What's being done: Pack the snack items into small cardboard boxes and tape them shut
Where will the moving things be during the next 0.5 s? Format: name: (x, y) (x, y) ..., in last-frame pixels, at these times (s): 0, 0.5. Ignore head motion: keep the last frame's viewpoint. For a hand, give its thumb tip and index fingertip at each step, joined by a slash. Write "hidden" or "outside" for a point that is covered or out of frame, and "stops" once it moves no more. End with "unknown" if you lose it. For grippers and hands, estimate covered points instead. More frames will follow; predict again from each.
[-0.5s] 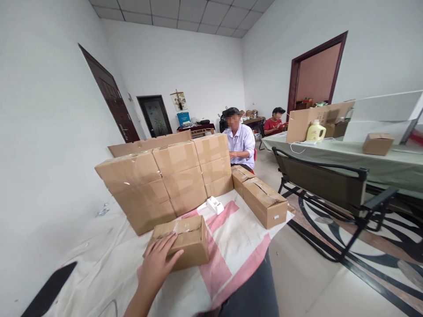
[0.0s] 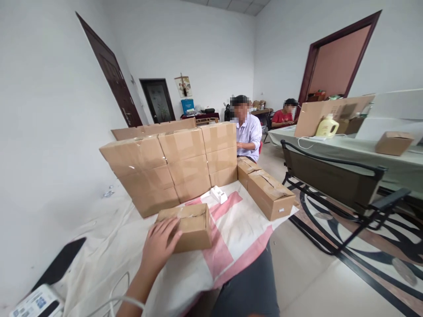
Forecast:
left hand: (178, 232)/(178, 220) (159, 222)/(157, 215)

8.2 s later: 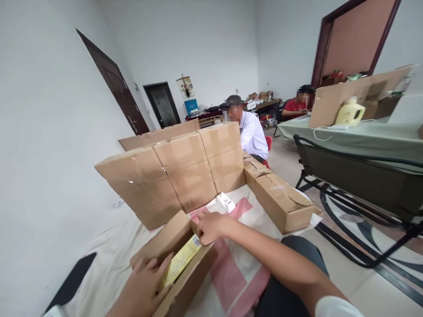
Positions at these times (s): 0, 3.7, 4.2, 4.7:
small brown cardboard box: (175, 262) (187, 269) stops
left hand: (170, 280)/(173, 257) (182, 298)/(183, 264) stops
right hand: (204, 242)/(201, 241) (224, 196)/(226, 200) (228, 201)/(231, 207) (228, 205)/(236, 214)

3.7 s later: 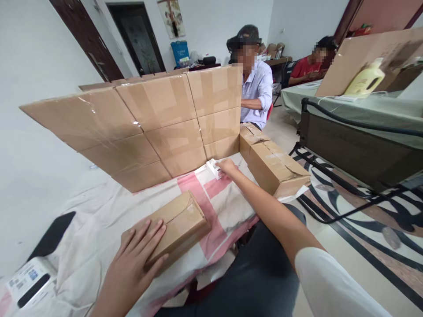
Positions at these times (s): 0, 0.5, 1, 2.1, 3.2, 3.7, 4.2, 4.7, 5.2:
small brown cardboard box: (171, 231) (169, 230) (171, 230) (164, 232) (172, 230) (167, 237) (175, 252) (360, 266) (304, 205)
strip of clear tape: hidden (220, 173) (220, 175) (183, 213) (191, 203) (187, 214) (202, 253) hidden hidden
left hand: (165, 255)/(165, 227) (164, 255)/(164, 228) (164, 253)/(166, 226) (153, 244)/(157, 246) (185, 196)/(185, 201) (192, 222)/(194, 209) (198, 248)/(201, 222) (185, 234)/(181, 220) (154, 253)/(151, 241)
right hand: (215, 163)/(217, 167) (219, 167)/(221, 173) (219, 172)/(226, 180) (204, 182)/(217, 185) (198, 191)/(202, 188) (204, 255)/(184, 195) (205, 286)/(203, 220) outside (305, 235)/(355, 217)

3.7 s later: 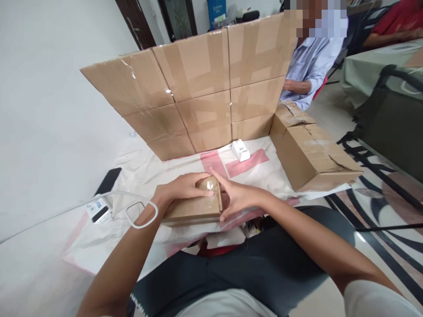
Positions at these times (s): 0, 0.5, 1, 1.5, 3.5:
small brown cardboard box: (192, 201) (198, 214) (407, 284) (343, 204) hidden
strip of clear tape: (210, 186) (221, 221) hidden hidden hidden
left hand: (214, 193)/(217, 183) (218, 216)/(222, 195) (205, 202)/(203, 190) (179, 211)/(176, 201) (151, 129)/(150, 130)
right hand: (221, 223)/(209, 169) (219, 247)/(225, 194) outside (335, 234)/(422, 233) (145, 135)/(150, 133)

